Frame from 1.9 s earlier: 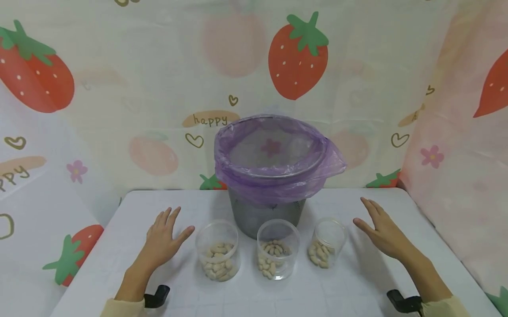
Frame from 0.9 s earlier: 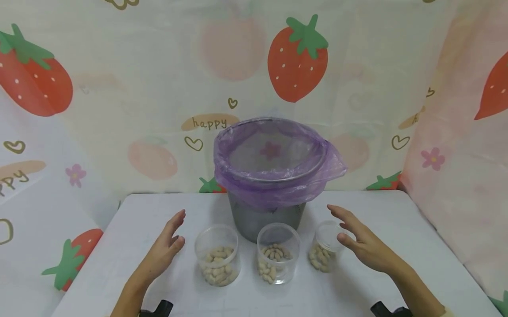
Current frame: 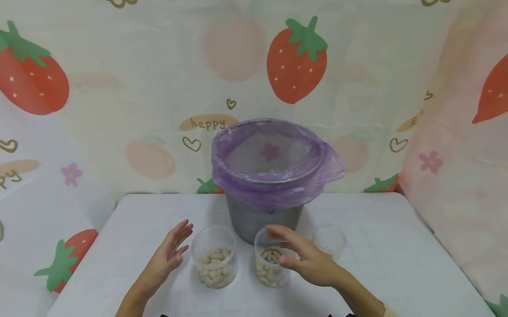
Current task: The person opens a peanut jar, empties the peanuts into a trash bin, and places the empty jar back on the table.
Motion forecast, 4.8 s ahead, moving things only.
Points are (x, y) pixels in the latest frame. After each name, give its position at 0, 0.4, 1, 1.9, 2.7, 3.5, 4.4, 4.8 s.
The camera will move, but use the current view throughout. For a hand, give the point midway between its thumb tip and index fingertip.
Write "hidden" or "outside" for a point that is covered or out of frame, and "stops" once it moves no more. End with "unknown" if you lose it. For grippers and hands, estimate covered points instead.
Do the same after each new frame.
clear plastic peanut jar: (215, 260) (215, 260) (215, 260) (215, 258) (213, 258) (226, 241) (271, 240) (273, 242)
clear round jar lid: (214, 247) (214, 247) (214, 247) (213, 247) (210, 245) (224, 225) (272, 225) (274, 228)
left hand: (191, 228) (195, 234) (200, 242) (207, 246) (205, 243) (216, 232) (261, 229) (262, 232)
right hand: (268, 235) (242, 237) (224, 243) (221, 247) (218, 244) (233, 229) (277, 230) (279, 231)

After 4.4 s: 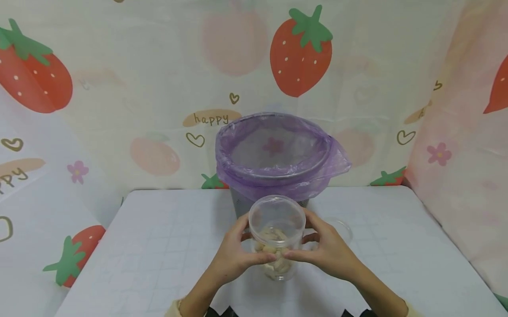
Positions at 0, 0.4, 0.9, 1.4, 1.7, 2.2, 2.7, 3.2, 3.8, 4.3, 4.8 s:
right hand: (282, 225) (284, 227) (286, 218) (268, 221) (262, 221) (262, 220) (265, 231) (257, 232) (267, 231) (262, 229) (262, 220)

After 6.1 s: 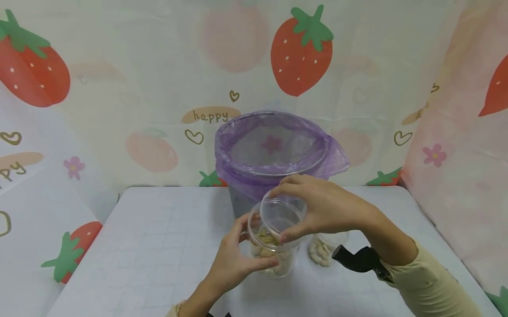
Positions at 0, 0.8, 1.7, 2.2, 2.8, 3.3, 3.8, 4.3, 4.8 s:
clear round jar lid: (286, 213) (302, 192) (342, 158) (357, 157) (360, 160) (352, 169) (340, 184) (336, 197) (337, 205)
right hand: (269, 215) (285, 197) (323, 162) (340, 152) (344, 154) (338, 163) (329, 177) (324, 193) (321, 199)

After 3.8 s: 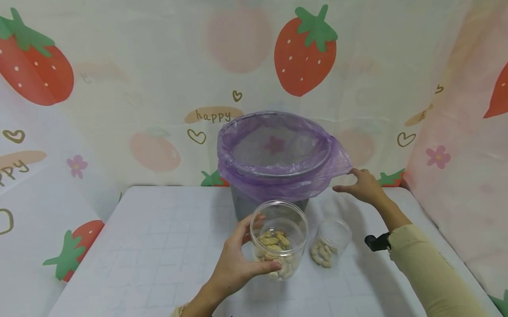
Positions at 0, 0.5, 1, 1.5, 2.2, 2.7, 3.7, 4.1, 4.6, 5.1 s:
clear round jar lid: (343, 185) (339, 198) (339, 206) stops
right hand: (332, 178) (326, 194) (323, 199) (323, 202) (323, 198) (340, 172) (346, 140) (336, 142) (323, 149) (318, 151)

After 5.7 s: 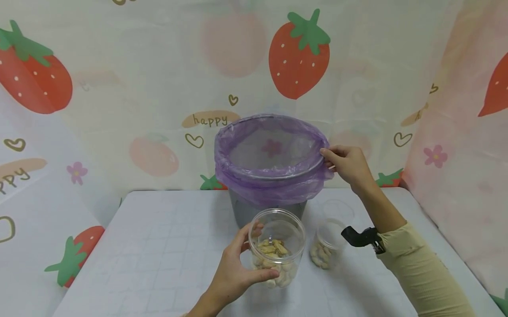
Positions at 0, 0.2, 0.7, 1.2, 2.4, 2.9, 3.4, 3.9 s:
clear plastic peanut jar: (276, 248) (276, 249) (271, 248) (241, 234) (179, 153) (192, 132) (189, 128) (194, 126)
left hand: (265, 238) (264, 238) (260, 237) (233, 224) (182, 149) (192, 134) (195, 131) (202, 130)

